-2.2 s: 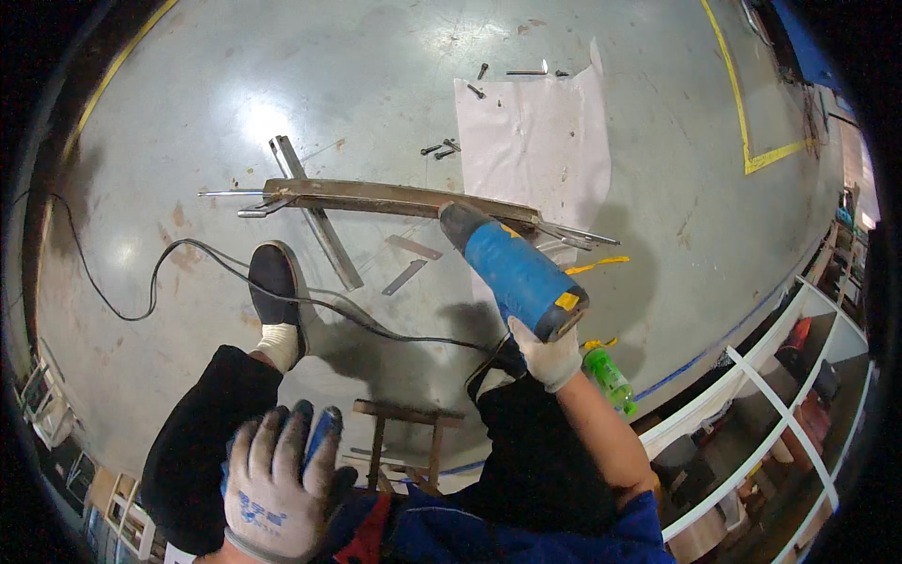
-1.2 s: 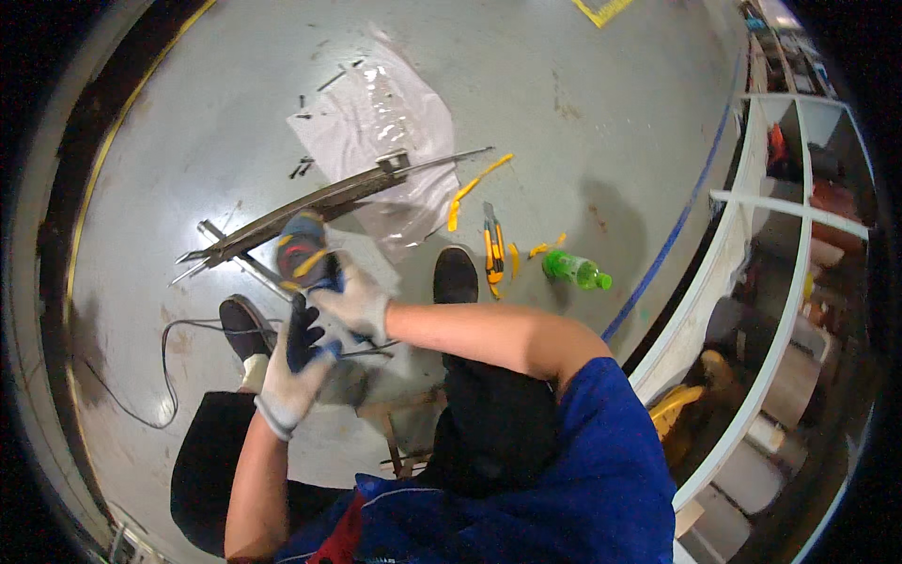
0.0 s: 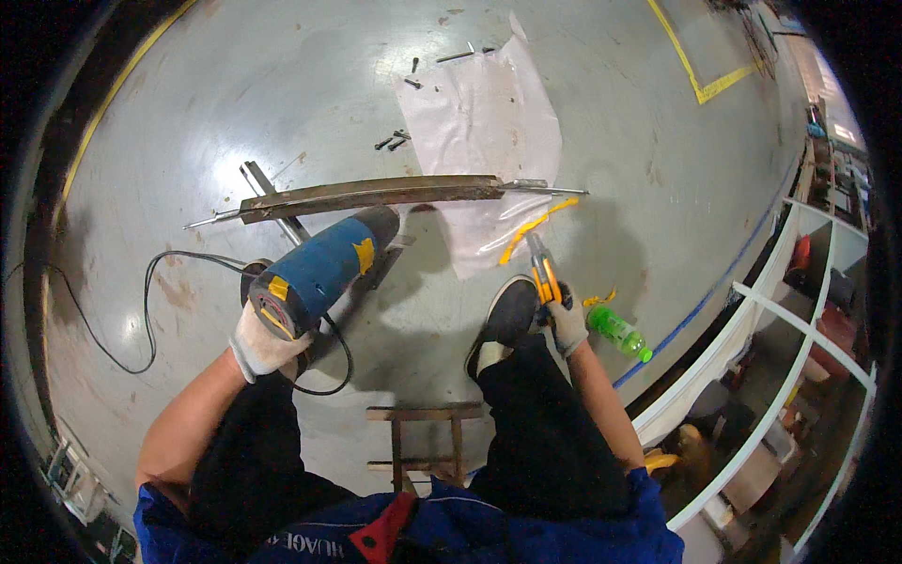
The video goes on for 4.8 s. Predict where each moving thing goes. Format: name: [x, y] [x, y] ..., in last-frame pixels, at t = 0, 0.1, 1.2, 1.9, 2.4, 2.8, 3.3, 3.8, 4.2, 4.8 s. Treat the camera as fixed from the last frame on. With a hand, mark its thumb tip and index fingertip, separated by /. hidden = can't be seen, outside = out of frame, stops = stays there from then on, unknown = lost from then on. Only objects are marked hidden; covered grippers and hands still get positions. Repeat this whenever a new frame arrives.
blue heat gun: [318, 271] [325, 271] [334, 261] [329, 257] [353, 256] [356, 247] [361, 238] [344, 239] stops
yellow and black utility knife: [544, 274] [530, 281] [471, 208] [444, 185] [447, 190] [441, 189] [455, 180] [440, 189] stops
left hand: [308, 334]/[314, 288] [310, 335]/[318, 284] [323, 314]/[319, 279] [321, 314]/[316, 276] [337, 309]/[332, 269] [342, 304]/[339, 261] [348, 288]/[345, 249] [333, 295]/[331, 265] stops
right hand: [547, 300]/[547, 289] [535, 303]/[534, 293] [503, 230]/[496, 206] [467, 201]/[477, 189] [468, 202]/[473, 190] [473, 211]/[460, 190] [501, 204]/[476, 180] [484, 229]/[460, 188] [487, 213]/[455, 185] [480, 233]/[457, 190]

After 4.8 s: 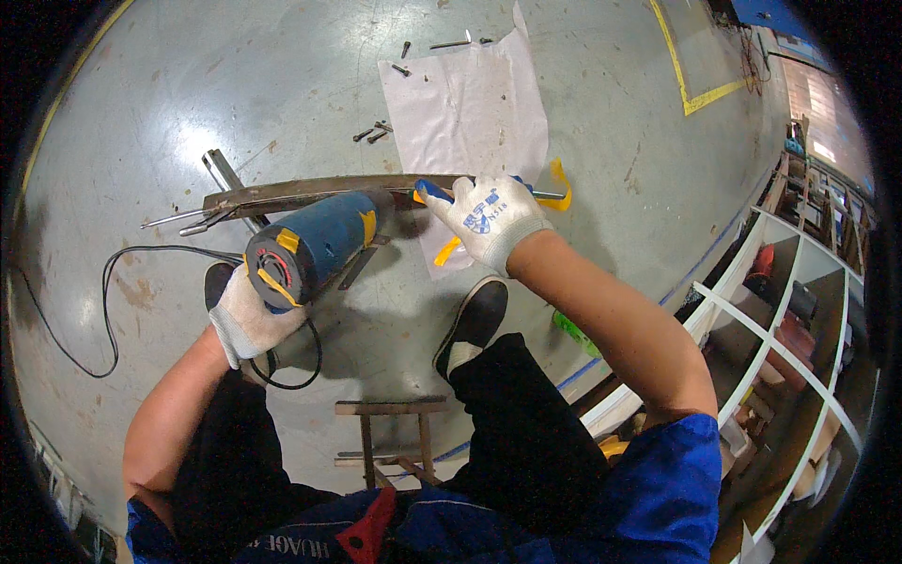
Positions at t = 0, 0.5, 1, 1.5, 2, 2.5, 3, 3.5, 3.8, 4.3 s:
blue heat gun: [313, 245] [301, 224] [309, 242] [315, 246] [322, 237] [326, 232] [333, 231] [321, 234] [318, 229] [314, 230]
yellow and black utility knife: [420, 195] [419, 197] [442, 194] [435, 203] [431, 198] [428, 197] hidden hidden hidden hidden
left hand: [304, 303]/[301, 273] [292, 284]/[290, 252] [295, 303]/[308, 256] [307, 302]/[309, 268] [311, 294]/[310, 268] [311, 294]/[309, 269] [321, 289]/[324, 265] [315, 293]/[320, 268] [311, 292]/[314, 268] [309, 292]/[308, 269]
right hand: [460, 243]/[439, 194] [456, 232]/[430, 195] [480, 224]/[458, 194] [476, 234]/[450, 207] [470, 228]/[446, 198] [455, 226]/[440, 200] [441, 220]/[435, 212] [442, 216]/[437, 204] [455, 219]/[453, 207] [441, 200]/[440, 174]

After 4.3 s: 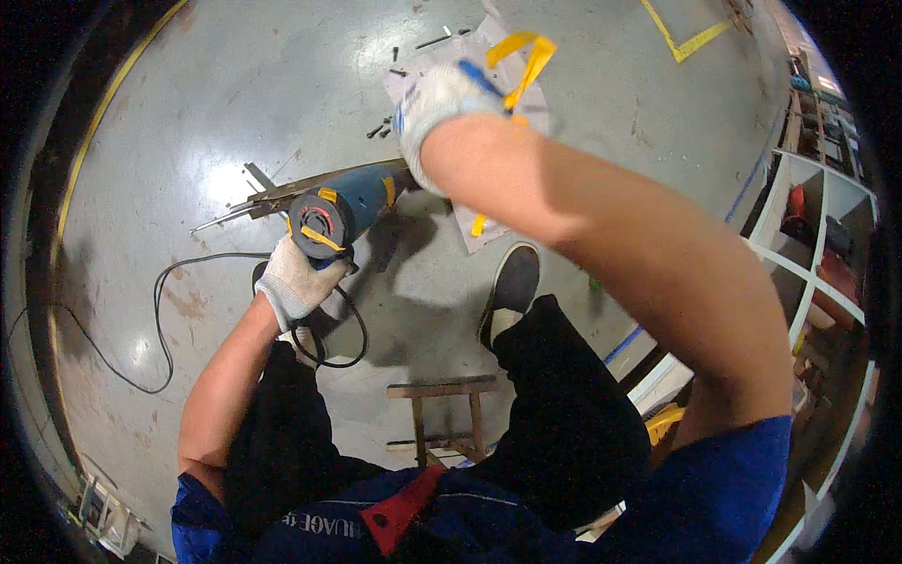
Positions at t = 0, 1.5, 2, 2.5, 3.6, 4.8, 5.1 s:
blue heat gun: [342, 207] [366, 204] [353, 260] [367, 200] [397, 185] [390, 179] [386, 180]
left hand: [344, 261]/[342, 242] [372, 257]/[372, 218] [360, 315]/[352, 270] [377, 257]/[368, 221] [399, 240]/[395, 213] [391, 229]/[387, 206] [388, 230]/[386, 205]

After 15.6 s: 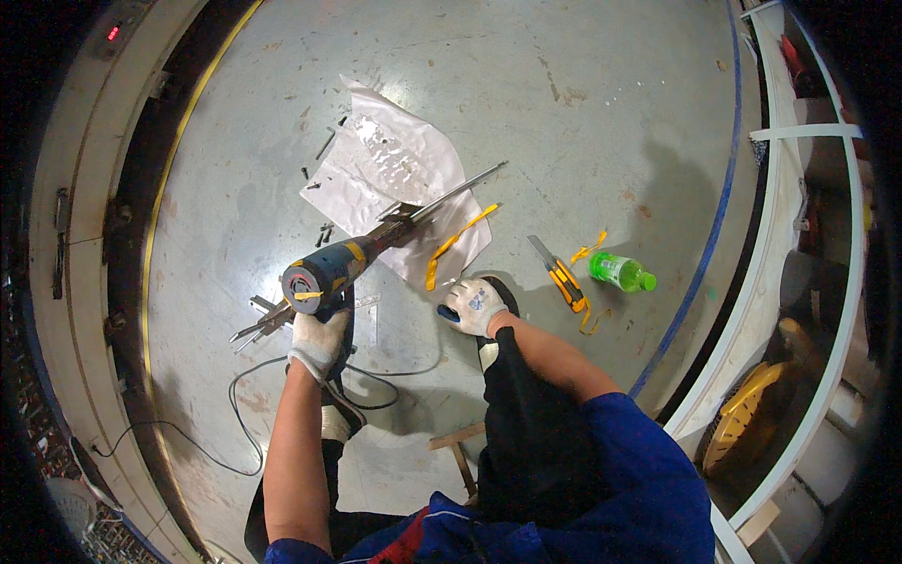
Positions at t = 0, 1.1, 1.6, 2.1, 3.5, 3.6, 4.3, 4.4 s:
blue heat gun: [326, 272] [324, 273] [325, 272] [322, 273] [293, 298] stops
left hand: [344, 312]/[331, 292] [344, 310]/[334, 292] [343, 310]/[334, 294] [342, 313]/[334, 296] [313, 333]/[309, 321] stops

